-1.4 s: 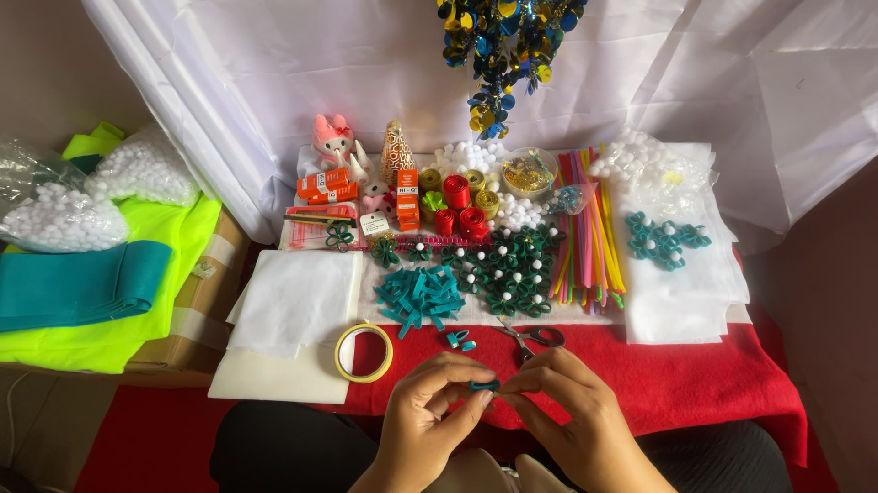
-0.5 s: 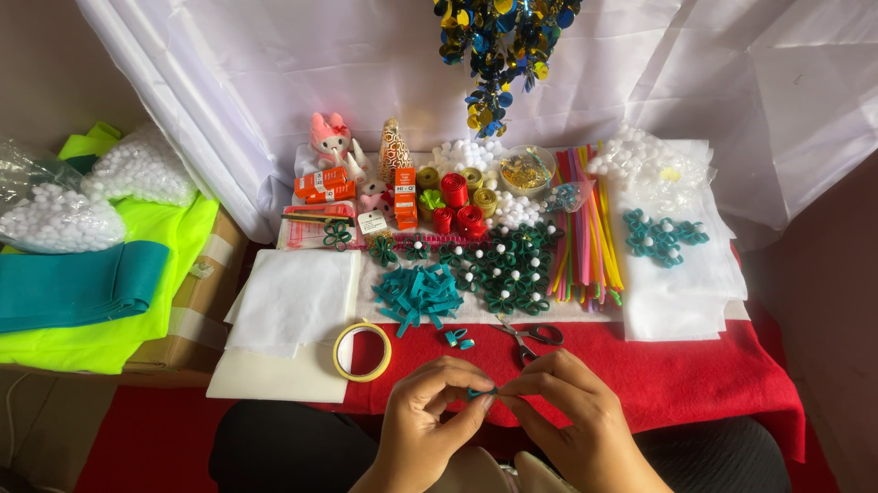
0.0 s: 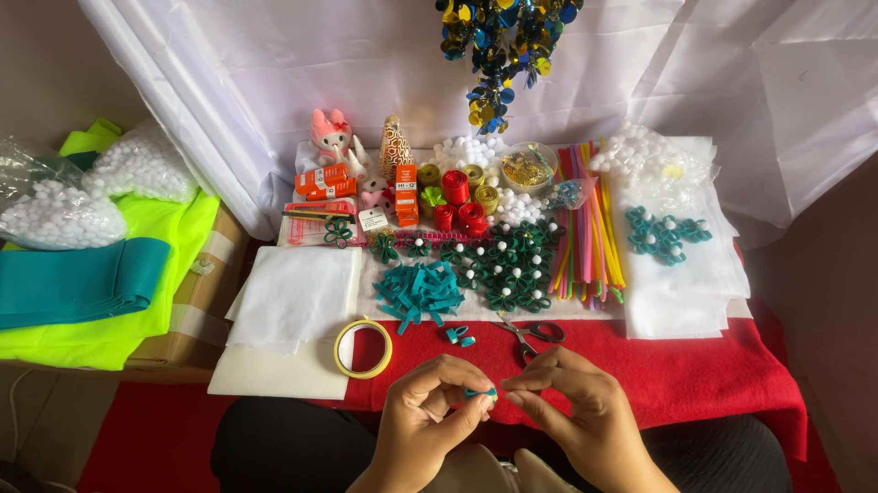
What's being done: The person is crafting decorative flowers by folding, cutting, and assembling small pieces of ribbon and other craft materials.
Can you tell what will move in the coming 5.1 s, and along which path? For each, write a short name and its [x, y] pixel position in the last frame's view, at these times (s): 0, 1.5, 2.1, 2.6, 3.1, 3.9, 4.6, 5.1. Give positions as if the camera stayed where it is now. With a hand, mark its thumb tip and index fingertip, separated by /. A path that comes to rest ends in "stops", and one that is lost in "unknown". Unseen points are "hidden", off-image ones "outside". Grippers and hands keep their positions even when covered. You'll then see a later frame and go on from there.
teal ribbon petal cluster: [481, 393] [445, 338] [443, 337] [472, 368] [478, 374] [482, 376] stops
teal ribbon loop: [466, 341] hidden [471, 347] [483, 393] [492, 389] [488, 387] hidden hidden
left hand: [487, 407]/[484, 394] [447, 350]/[447, 339] [446, 351]/[448, 339] [477, 389]/[480, 364] [481, 395]/[483, 369] [483, 393]/[491, 368] [480, 396]/[488, 376] [478, 396]/[482, 384]
right hand: [514, 401]/[507, 397] [473, 355]/[471, 342] [482, 355]/[479, 346] [500, 397]/[497, 392] [506, 392]/[523, 365] [503, 390]/[516, 370] [492, 398]/[491, 376] [493, 396]/[503, 390]

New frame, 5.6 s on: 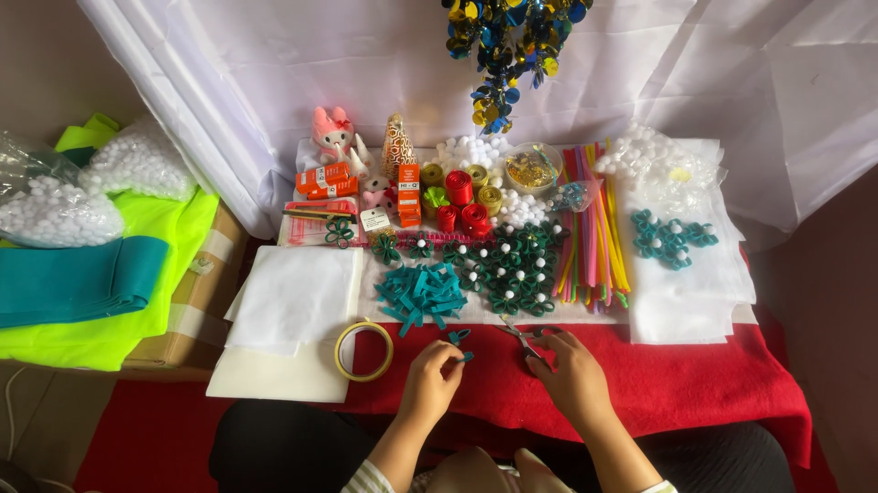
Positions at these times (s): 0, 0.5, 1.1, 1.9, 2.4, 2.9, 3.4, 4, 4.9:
black-handled scissors: [528, 340] [527, 339] [529, 364] [524, 372] [525, 346] stops
left hand: [460, 367]/[459, 358] [453, 361]/[449, 354] [455, 356]/[456, 343] [462, 361]/[467, 358] [456, 373]/[482, 364] [470, 400]/[503, 395] [495, 414]/[502, 405] [492, 413]/[496, 406] [483, 406]/[487, 391]
right hand: [531, 364]/[536, 343] [542, 367]/[547, 333] [536, 386]/[541, 357] [527, 399]/[532, 358] [524, 370]/[529, 358] [506, 404]/[507, 389] [507, 410]/[512, 403] [502, 409]/[512, 404] [500, 410]/[495, 392]

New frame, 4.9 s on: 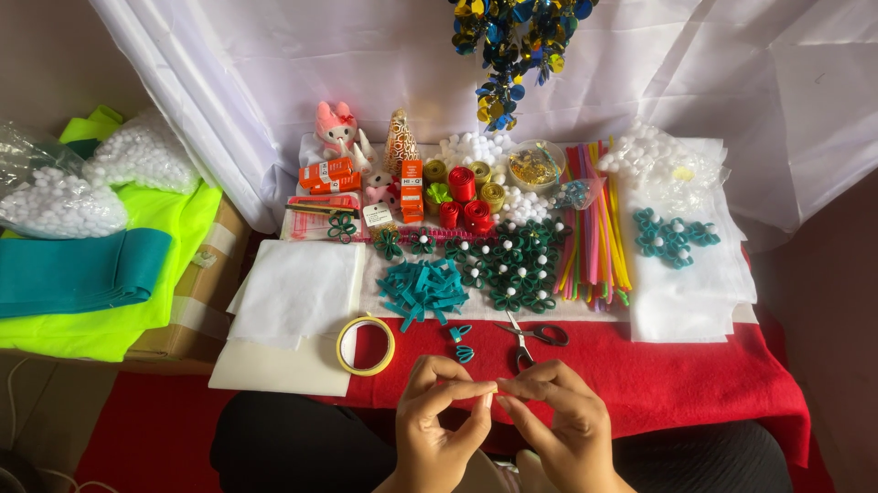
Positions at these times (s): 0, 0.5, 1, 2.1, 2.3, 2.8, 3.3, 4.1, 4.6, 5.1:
teal ribbon petal cluster: [464, 353] [464, 353] [464, 353] [469, 354] [472, 350] [491, 379] [492, 387] [491, 393] [485, 391] [453, 359]
left hand: [489, 404]/[494, 389] [486, 405]/[493, 385] [491, 403]/[497, 389] [465, 359]/[466, 352] [473, 358]/[473, 346] [494, 395]/[496, 373] [495, 402]/[497, 379] [496, 408]/[497, 390] [490, 404]/[489, 389] [450, 372]/[447, 360]
right hand: [506, 408]/[501, 390] [503, 406]/[499, 397] [509, 400]/[505, 398] [537, 392]/[534, 385] [535, 391]/[532, 384] [522, 410]/[521, 408] [519, 403]/[516, 400] [517, 408]/[517, 403] [515, 404]/[511, 402] [497, 352]/[495, 349]

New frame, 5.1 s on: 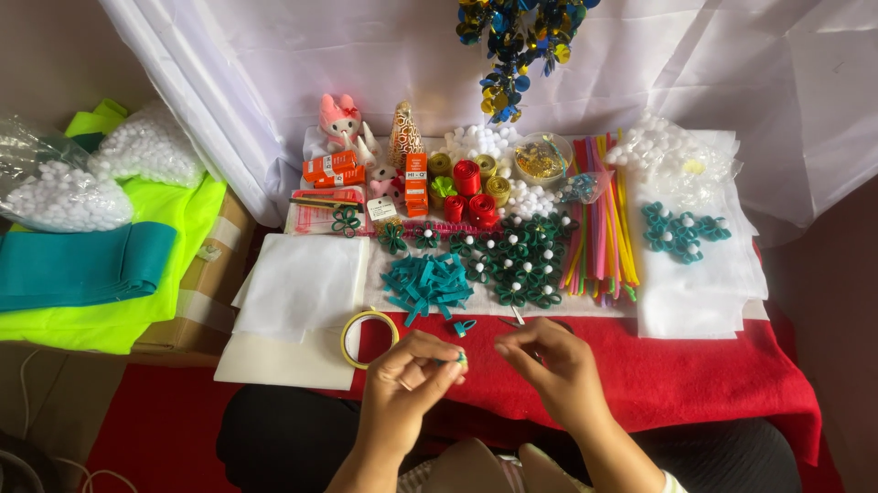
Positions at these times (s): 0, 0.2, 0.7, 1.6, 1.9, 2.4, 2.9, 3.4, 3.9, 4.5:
teal ribbon petal cluster: [460, 359] [439, 347] [431, 347] [473, 382] [483, 395] [489, 402] [494, 406] [493, 403] [500, 410] [488, 391]
teal ribbon loop: [462, 327] [462, 327] [469, 353] [485, 411] [487, 417] [495, 412] [495, 413] hidden hidden hidden
left hand: [456, 372]/[454, 359] [440, 360]/[440, 349] [435, 360]/[435, 345] [472, 394]/[474, 377] [482, 408]/[487, 387] [486, 413]/[494, 389] [488, 414]/[498, 398] [488, 417]/[488, 403] [495, 421]/[494, 415] [490, 414]/[464, 357]
right hand: [504, 352]/[502, 349] [481, 344]/[479, 335] [457, 345]/[460, 339] [505, 422]/[508, 414] [505, 424]/[517, 414] [511, 417]/[537, 417] [511, 416]/[537, 413] [503, 418]/[500, 382] [502, 424]/[504, 412] [497, 409]/[503, 386]

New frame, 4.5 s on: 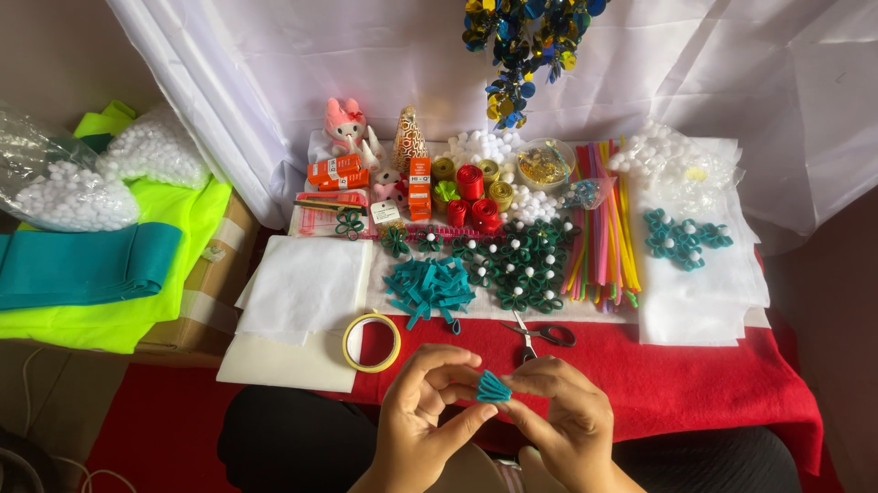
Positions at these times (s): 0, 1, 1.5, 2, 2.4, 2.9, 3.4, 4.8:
yellow tape roll: [370, 342] [370, 342] [370, 342] [390, 340] [468, 399] [509, 443] [515, 443] [495, 447]
black-handled scissors: [535, 337] [535, 337] [539, 339] [574, 366] [596, 372] [588, 386] [586, 381] [590, 402]
teal ribbon petal cluster: [492, 389] [483, 342] stops
left hand: [493, 415]/[467, 357] [477, 363]/[472, 355] [442, 346]/[427, 316] [409, 360]/[374, 304] [467, 465]/[469, 366] [513, 478]/[522, 430] [516, 485]/[527, 423] [491, 478]/[511, 393]
right hand: [500, 410]/[506, 387] [537, 340]/[534, 329] [547, 378]/[561, 334] [579, 398]/[588, 373] [567, 397]/[571, 370] [527, 401]/[545, 376] [536, 393]/[555, 373] [568, 444]/[579, 399]

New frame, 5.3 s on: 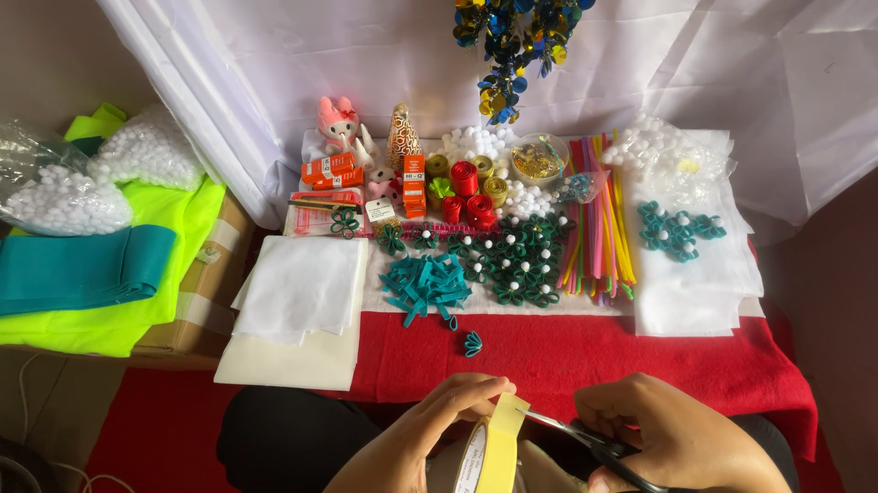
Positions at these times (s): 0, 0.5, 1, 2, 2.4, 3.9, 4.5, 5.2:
yellow tape roll: [490, 455] [492, 456] [492, 457] [493, 455] [493, 452] [375, 328] [360, 342] [360, 342]
black-handled scissors: [593, 441] [587, 441] [587, 440] [588, 439] [581, 437] [552, 378] [575, 341] [588, 346]
thin yellow tape strip: hidden hidden hidden [521, 405] [519, 403] hidden [509, 330] [520, 343]
left hand: outside/[504, 390] outside/[506, 388] outside/[507, 389] outside/[509, 388] [485, 492]/[506, 387] [393, 337]/[363, 269] [467, 392]/[472, 308] [496, 400]/[487, 317]
right hand: [577, 485]/[617, 457] [571, 490]/[610, 455] [574, 490]/[611, 458] [576, 483]/[613, 451] [569, 479]/[612, 451] [549, 412]/[550, 387] [535, 358]/[543, 324] [539, 353]/[547, 339]

